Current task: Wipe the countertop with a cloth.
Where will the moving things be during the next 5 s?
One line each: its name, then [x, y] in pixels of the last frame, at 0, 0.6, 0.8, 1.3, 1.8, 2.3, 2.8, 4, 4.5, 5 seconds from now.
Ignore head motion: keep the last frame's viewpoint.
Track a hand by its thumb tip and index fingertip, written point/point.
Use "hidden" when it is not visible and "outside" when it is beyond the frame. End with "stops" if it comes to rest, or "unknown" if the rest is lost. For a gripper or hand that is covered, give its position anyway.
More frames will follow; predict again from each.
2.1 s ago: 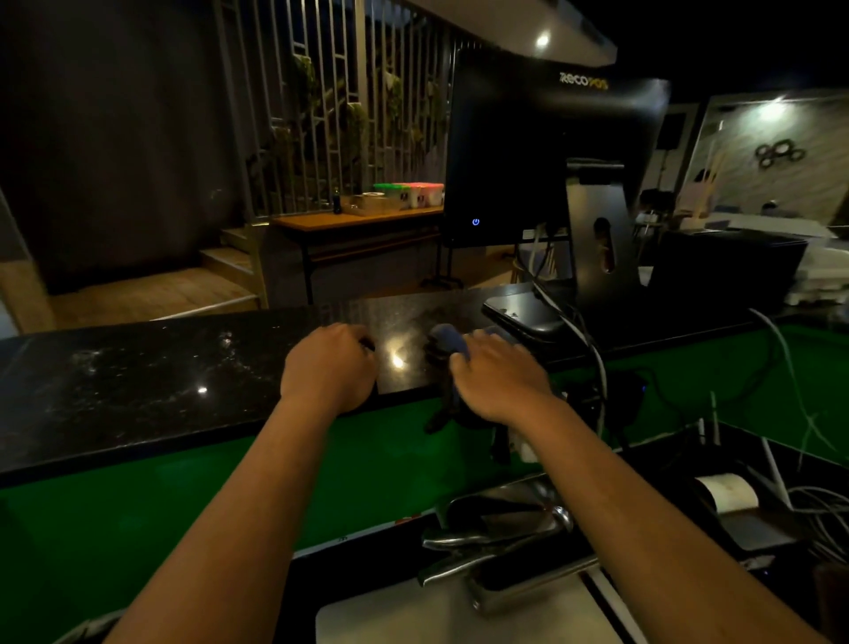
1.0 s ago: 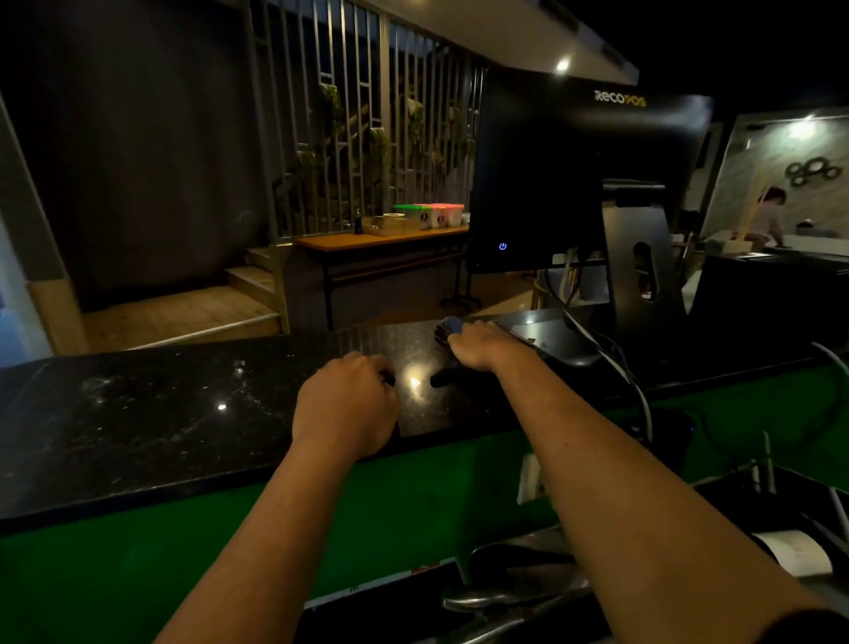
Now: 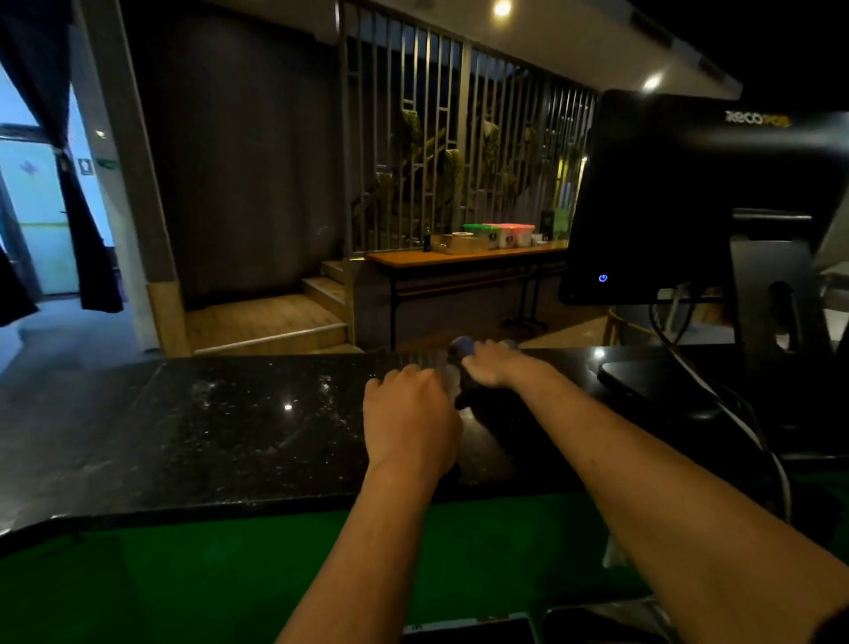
blue and black cloth: [475, 360] [438, 411] [489, 413] [435, 390] [368, 372] [411, 399] [358, 420] [251, 395] [229, 378] [305, 405]
left hand: [430, 390]/[437, 395] [302, 410]/[313, 414] [264, 415]/[270, 414] [245, 416]/[243, 393] [244, 420]/[254, 418] [241, 419]/[251, 408] [90, 454]/[107, 441] [76, 438]/[77, 447] [70, 438]/[81, 443] [74, 440]/[81, 442]
right hand: [467, 357]/[482, 360] [408, 419]/[421, 396] [471, 413]/[480, 403] [420, 379]/[440, 373] [361, 373]/[372, 371] [368, 405]/[406, 381] [306, 429]/[359, 401] [239, 400]/[256, 378] [210, 376]/[238, 362] [264, 418]/[311, 391]

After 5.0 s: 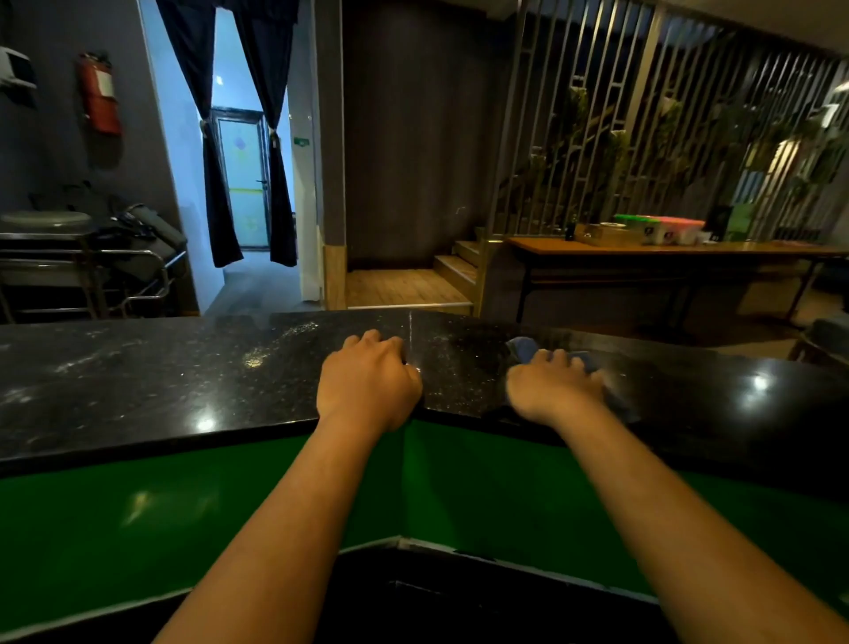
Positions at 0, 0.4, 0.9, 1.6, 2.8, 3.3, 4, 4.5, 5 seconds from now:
blue and black cloth: [550, 367] [470, 360] [419, 327] [446, 319] [566, 365] [440, 360] [351, 341] [285, 319] [339, 349]
left hand: [409, 357]/[399, 359] [352, 374]/[369, 362] [357, 349]/[349, 378] [365, 353]/[361, 372] [383, 371]/[387, 364] [338, 361]/[356, 363] [206, 357]/[201, 386] [200, 357]/[197, 383] [198, 356]/[196, 383]
right hand: [522, 370]/[549, 356] [452, 367]/[449, 365] [421, 328]/[408, 320] [444, 323]/[436, 310] [560, 365]/[551, 354] [419, 359]/[429, 351] [345, 344]/[347, 331] [286, 336]/[274, 320] [315, 359]/[326, 345]

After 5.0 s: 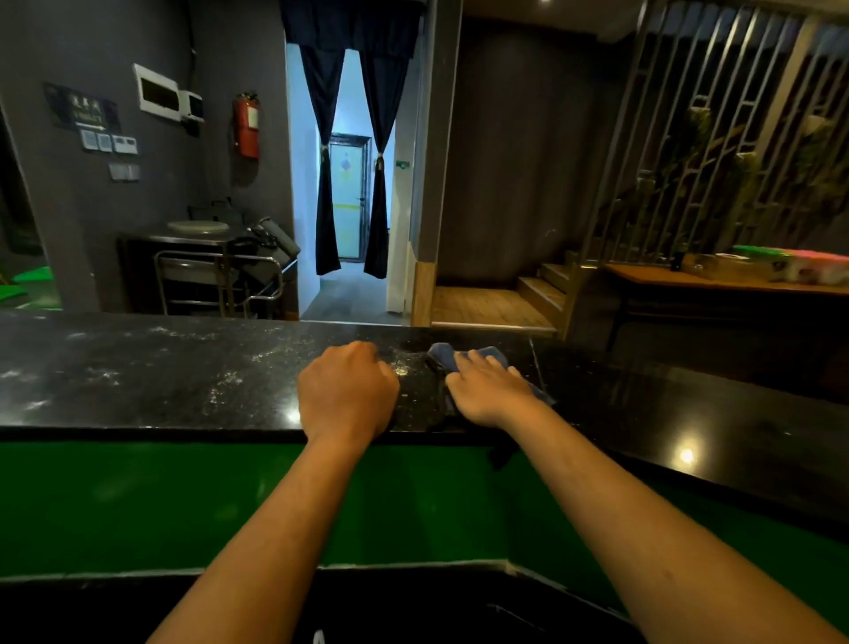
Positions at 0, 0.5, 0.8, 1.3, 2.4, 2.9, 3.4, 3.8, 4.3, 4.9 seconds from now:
blue and black cloth: [475, 368] [466, 381] [418, 400] [433, 328] [439, 340] [424, 354] [412, 377] [412, 388] [374, 390] [500, 340]
left hand: [370, 361]/[368, 385] [320, 367]/[318, 392] [314, 363]/[316, 391] [320, 365]/[321, 387] [349, 358]/[348, 360] [345, 361]/[350, 370] [331, 362]/[338, 375] [310, 378]/[319, 392] [290, 360]/[294, 380] [318, 368]/[324, 372]
right hand: [455, 374]/[460, 362] [438, 387]/[451, 374] [412, 413]/[380, 381] [417, 332]/[422, 325] [436, 336]/[433, 332] [429, 354]/[411, 343] [398, 380]/[390, 358] [376, 394]/[387, 371] [357, 397]/[335, 366] [469, 333]/[497, 334]

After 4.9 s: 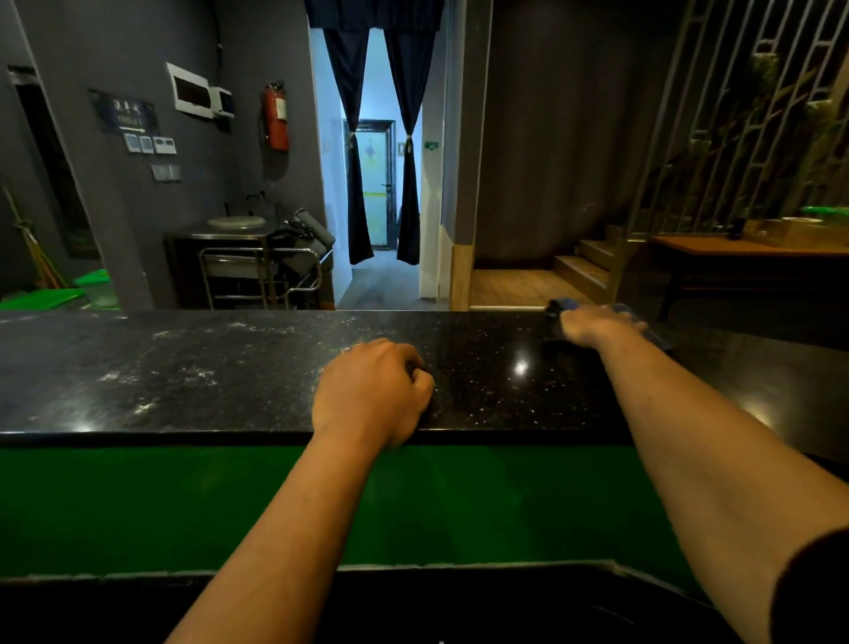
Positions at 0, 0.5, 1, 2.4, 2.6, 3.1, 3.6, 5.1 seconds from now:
blue and black cloth: [589, 323] [552, 345] [455, 381] [422, 321] [397, 371] [378, 377] [387, 357] [310, 363]
left hand: [419, 362]/[421, 365] [414, 362]/[416, 374] [253, 364]/[279, 371] [278, 362]/[290, 369] [276, 359]/[290, 368] [270, 358]/[291, 362] [274, 362]/[291, 367] [90, 349]/[110, 362]
right hand: [556, 317]/[582, 316] [532, 345]/[533, 332] [439, 389]/[418, 366] [385, 319]/[388, 308] [389, 378]/[376, 350] [353, 376]/[357, 351] [388, 361]/[368, 337] [270, 360]/[296, 340]

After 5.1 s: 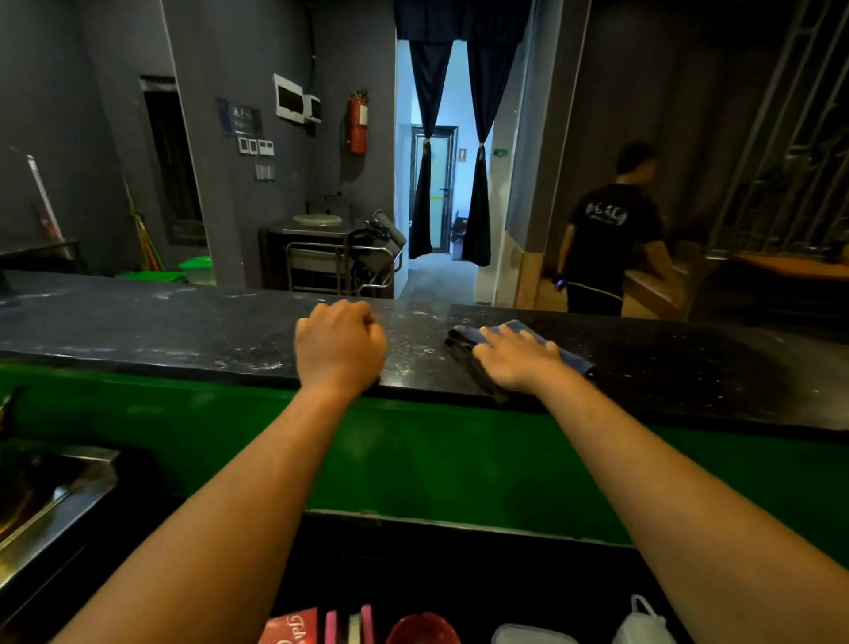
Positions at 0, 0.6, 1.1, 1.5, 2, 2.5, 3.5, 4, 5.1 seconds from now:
blue and black cloth: [505, 351] [430, 375] [433, 317] [454, 312] [480, 335] [485, 349] [359, 345] [380, 317] [399, 359]
left hand: [365, 324]/[373, 336] [342, 330]/[347, 344] [345, 329]/[352, 344] [371, 325]/[368, 337] [374, 323]/[374, 339] [338, 338]/[346, 353] [288, 330]/[299, 326] [306, 324]/[320, 333] [304, 328]/[318, 338]
right hand: [481, 345]/[485, 331] [420, 368]/[382, 351] [417, 315]/[414, 307] [455, 310]/[446, 311] [473, 332]/[457, 317] [462, 344]/[462, 328] [353, 340]/[321, 335] [372, 316]/[364, 304] [388, 354]/[381, 331]

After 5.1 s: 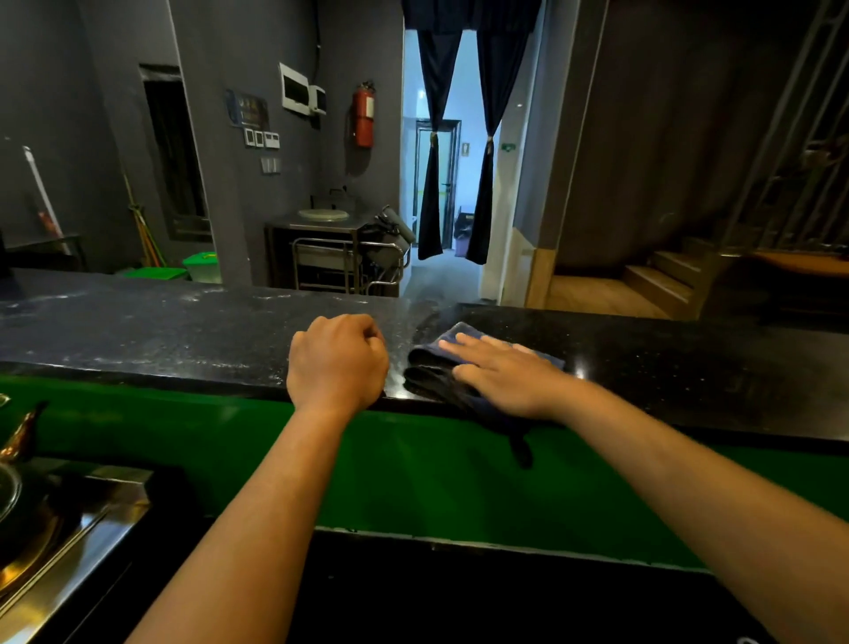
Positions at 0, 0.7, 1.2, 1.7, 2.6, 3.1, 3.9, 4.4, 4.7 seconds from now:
blue and black cloth: [467, 369] [460, 365] [362, 364] [310, 358] [301, 310] [374, 310] [423, 310] [300, 296] [317, 331]
left hand: [365, 336]/[379, 346] [496, 335]/[488, 312] [420, 371]/[396, 329] [369, 376]/[356, 329] [336, 310]/[337, 298] [395, 309]/[404, 304] [447, 311]/[452, 304] [333, 296]/[336, 291] [353, 340]/[364, 327]
right hand: [458, 364]/[443, 337] [550, 332]/[533, 314] [470, 331]/[462, 317] [431, 349]/[445, 333] [417, 334]/[443, 323] [446, 329]/[449, 328] [464, 336]/[479, 342] [465, 334]/[476, 344] [461, 334]/[476, 333]

